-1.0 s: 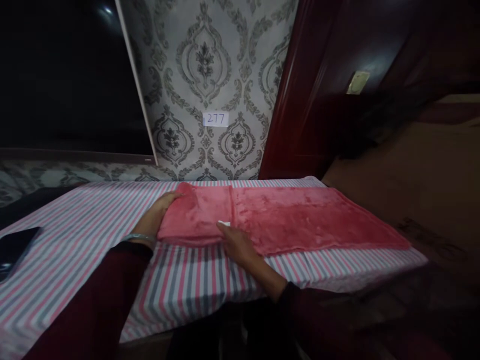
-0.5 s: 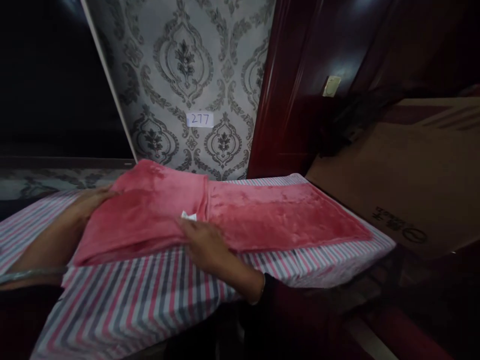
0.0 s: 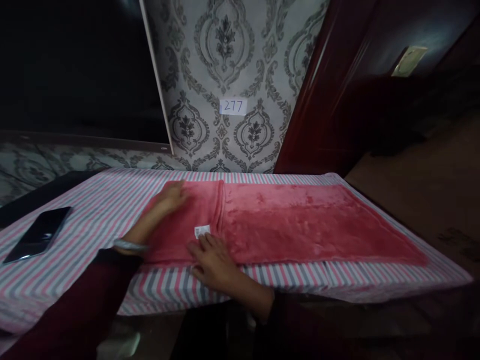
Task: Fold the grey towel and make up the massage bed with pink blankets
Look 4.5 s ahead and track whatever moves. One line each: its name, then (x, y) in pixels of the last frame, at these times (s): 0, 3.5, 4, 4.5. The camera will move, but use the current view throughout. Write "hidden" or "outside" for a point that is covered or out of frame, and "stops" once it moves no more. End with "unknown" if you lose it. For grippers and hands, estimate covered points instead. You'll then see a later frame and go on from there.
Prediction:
pink plush blanket: (274, 222) hidden (244, 224) (247, 220)

